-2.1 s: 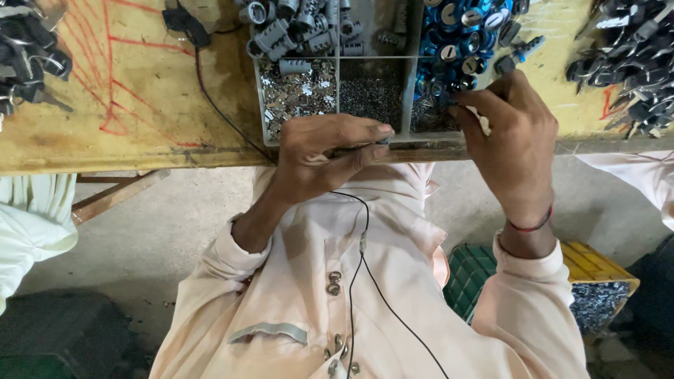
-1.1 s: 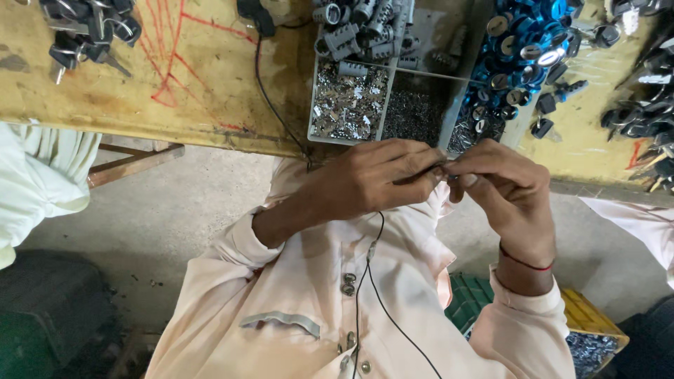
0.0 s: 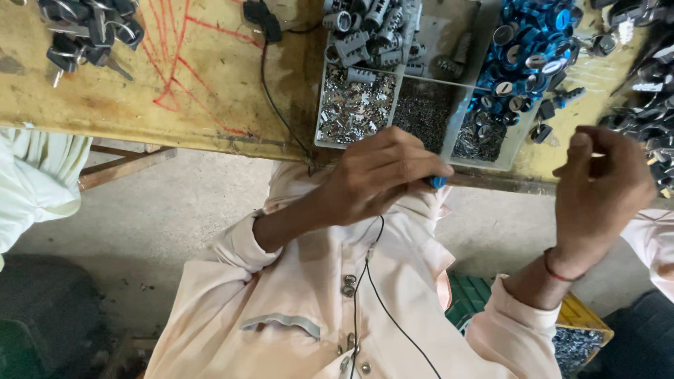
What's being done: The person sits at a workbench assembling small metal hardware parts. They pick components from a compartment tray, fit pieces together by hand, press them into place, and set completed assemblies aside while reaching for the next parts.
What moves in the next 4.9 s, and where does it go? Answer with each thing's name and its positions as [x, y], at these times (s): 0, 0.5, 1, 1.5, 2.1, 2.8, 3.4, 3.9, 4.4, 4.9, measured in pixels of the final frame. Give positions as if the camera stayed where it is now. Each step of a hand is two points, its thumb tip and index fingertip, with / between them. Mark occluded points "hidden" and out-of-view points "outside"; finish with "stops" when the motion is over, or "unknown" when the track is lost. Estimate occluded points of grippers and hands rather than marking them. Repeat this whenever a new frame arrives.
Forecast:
ring of black-headed keys with a lock cylinder: [548, 114] [600, 135] [464, 175] [449, 177] [455, 177] [451, 164] [442, 174] hidden hidden hidden
blue lock cap: [437, 182] [444, 170] [442, 190] [430, 193] [439, 193] [439, 181] [446, 205] hidden hidden hidden
grey lock cylinder: hidden [430, 168] hidden hidden hidden [419, 182] [436, 220] hidden hidden hidden
left hand: [431, 186]/[444, 168] [437, 183]/[446, 157] [430, 198]/[443, 170] [424, 197]/[434, 170] [429, 203]/[442, 170] [436, 196]/[436, 165] [423, 217]/[422, 201] [381, 177]/[377, 161] [355, 135]/[356, 131] [362, 146]/[356, 136]
right hand: [553, 140]/[568, 132] [610, 147]/[615, 139] [462, 194]/[491, 180] [453, 197]/[468, 182] [464, 204]/[489, 201] [424, 184]/[477, 170] [421, 233]/[460, 176] [478, 141]/[491, 120] [417, 138]/[428, 134] [409, 141]/[414, 131]

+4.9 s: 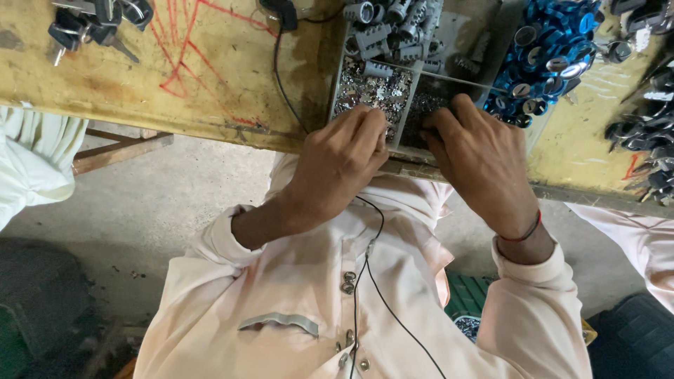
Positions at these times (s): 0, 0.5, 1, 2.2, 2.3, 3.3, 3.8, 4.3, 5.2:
tiny metal lock plate: hidden hidden hidden [424, 139] [426, 138] [440, 158] [444, 162] [450, 171] [443, 170]
left hand: [381, 142]/[377, 132] [403, 142]/[402, 130] [419, 151]/[419, 137] [414, 147]/[414, 132] [417, 144]/[418, 129] [427, 159]/[433, 150] [427, 164]/[438, 152] [437, 176]/[446, 164] [428, 176]/[440, 157]
right hand: [427, 139]/[433, 130] [433, 128]/[450, 121] [428, 134]/[433, 129] [445, 129]/[450, 119] [448, 128]/[455, 121] [446, 157]/[448, 152] [450, 163]/[447, 157] [459, 171]/[451, 169] [448, 165]/[458, 161]

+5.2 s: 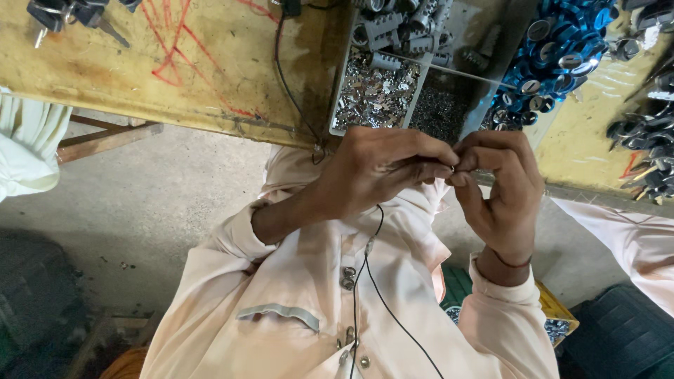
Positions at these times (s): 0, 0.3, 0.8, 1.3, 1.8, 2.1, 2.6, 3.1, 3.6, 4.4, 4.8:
tiny metal lock plate: [453, 169] [454, 173] [454, 174] [456, 171] [455, 164] [454, 154] [456, 150] [455, 151] [457, 150] [445, 146] [441, 149]
left hand: [438, 175]/[452, 157] [442, 181]/[448, 164] [443, 181]/[449, 163] [445, 175]/[451, 160] [446, 172]/[451, 155] [445, 159]/[450, 147] [448, 158]/[453, 145] [445, 157]/[449, 147] [447, 157]/[451, 146] [434, 148]/[441, 142] [430, 152]/[437, 145]
right hand: [456, 164]/[467, 160] [456, 170]/[497, 145] [459, 172]/[491, 147] [460, 173]/[490, 151] [498, 164]/[526, 143] [553, 154]/[570, 151] [540, 152]/[549, 147] [549, 151]/[555, 148] [494, 142]/[501, 143] [557, 130]/[561, 125] [501, 117]/[507, 109]

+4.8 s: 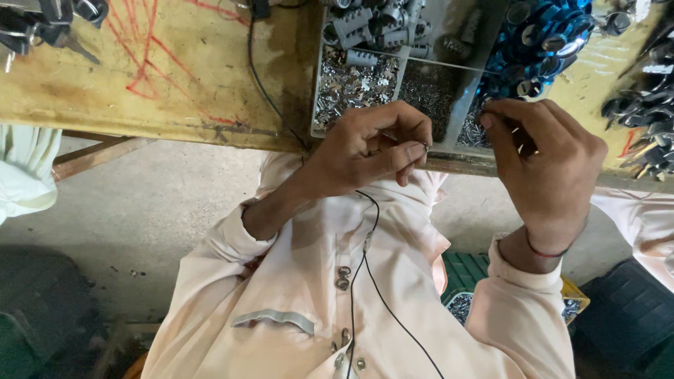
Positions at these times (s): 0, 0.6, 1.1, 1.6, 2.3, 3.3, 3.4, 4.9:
tiny metal lock plate: [427, 147] [427, 147] [430, 149] [434, 151] [455, 152] hidden hidden [427, 157]
left hand: [415, 152]/[423, 143] [416, 154]/[425, 148] [421, 158]/[426, 148] [423, 158]/[427, 149] [443, 157]/[454, 147] [421, 179]/[426, 169] [420, 178]/[426, 169] [423, 167]/[415, 160]
right hand: [486, 111]/[491, 103] [451, 63]/[462, 52] [503, 133]/[509, 129] [507, 128]/[511, 119] [459, 154]/[472, 158] [438, 166]/[448, 162] [437, 172]/[452, 161] [450, 150]/[443, 144]

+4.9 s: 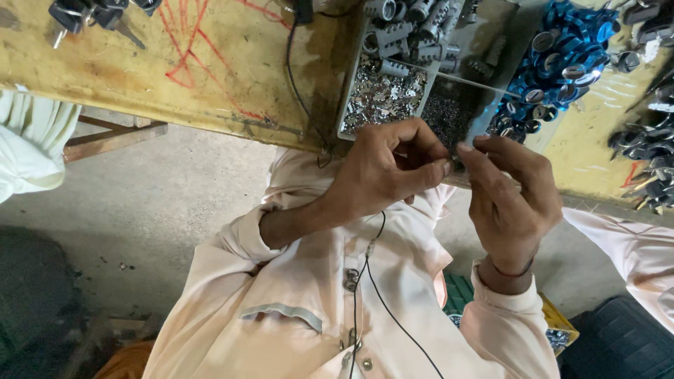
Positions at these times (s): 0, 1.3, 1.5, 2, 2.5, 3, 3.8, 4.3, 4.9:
blue lock cap: hidden hidden hidden [536, 155] [477, 176] [476, 170] [473, 158] stops
left hand: [446, 169]/[437, 163] [448, 166]/[453, 146] [447, 170]/[453, 153] [449, 178]/[466, 168] [457, 192]/[454, 190] [459, 199]/[487, 186] [464, 162]/[483, 143] [465, 165]/[482, 145] [463, 169]/[480, 149]
right hand: [471, 156]/[468, 149] [556, 152]/[562, 145] [512, 148]/[523, 137] [543, 151]/[540, 136] [490, 177]/[490, 172] [472, 186]/[496, 153] [612, 135]/[635, 117] [621, 157]/[623, 142] [625, 159]/[627, 150]

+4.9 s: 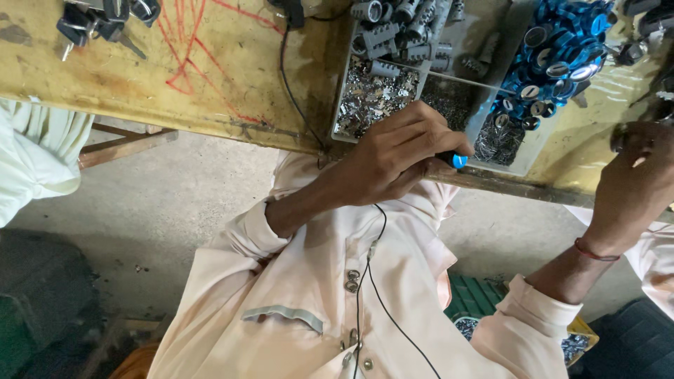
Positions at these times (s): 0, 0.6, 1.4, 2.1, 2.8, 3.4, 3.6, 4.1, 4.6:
blue lock cap: [460, 161] [459, 163] [464, 168] [454, 169] [477, 191] [476, 186] [480, 184] [592, 117] [588, 122]
grey lock cylinder: [447, 157] [446, 160] [449, 164] hidden hidden hidden hidden [597, 108] [598, 113]
pair of black-headed keys on a ring: hidden hidden [636, 135] [568, 159] [491, 187] [490, 185] [494, 184] [583, 137] [568, 146]
left hand: [452, 167]/[466, 146] [453, 172]/[467, 150] [455, 175]/[472, 152] [442, 175]/[462, 150] [457, 192]/[487, 170] [451, 202]/[487, 164] [463, 196]/[487, 164] [408, 144]/[409, 129] [379, 132]/[382, 127]
right hand: [629, 154]/[631, 145] [619, 156]/[625, 149] [626, 145]/[645, 129] [491, 171]/[496, 140] [490, 183]/[502, 153] [493, 184]/[508, 158] [494, 186]/[509, 147] [575, 148]/[606, 124] [441, 134]/[453, 129]

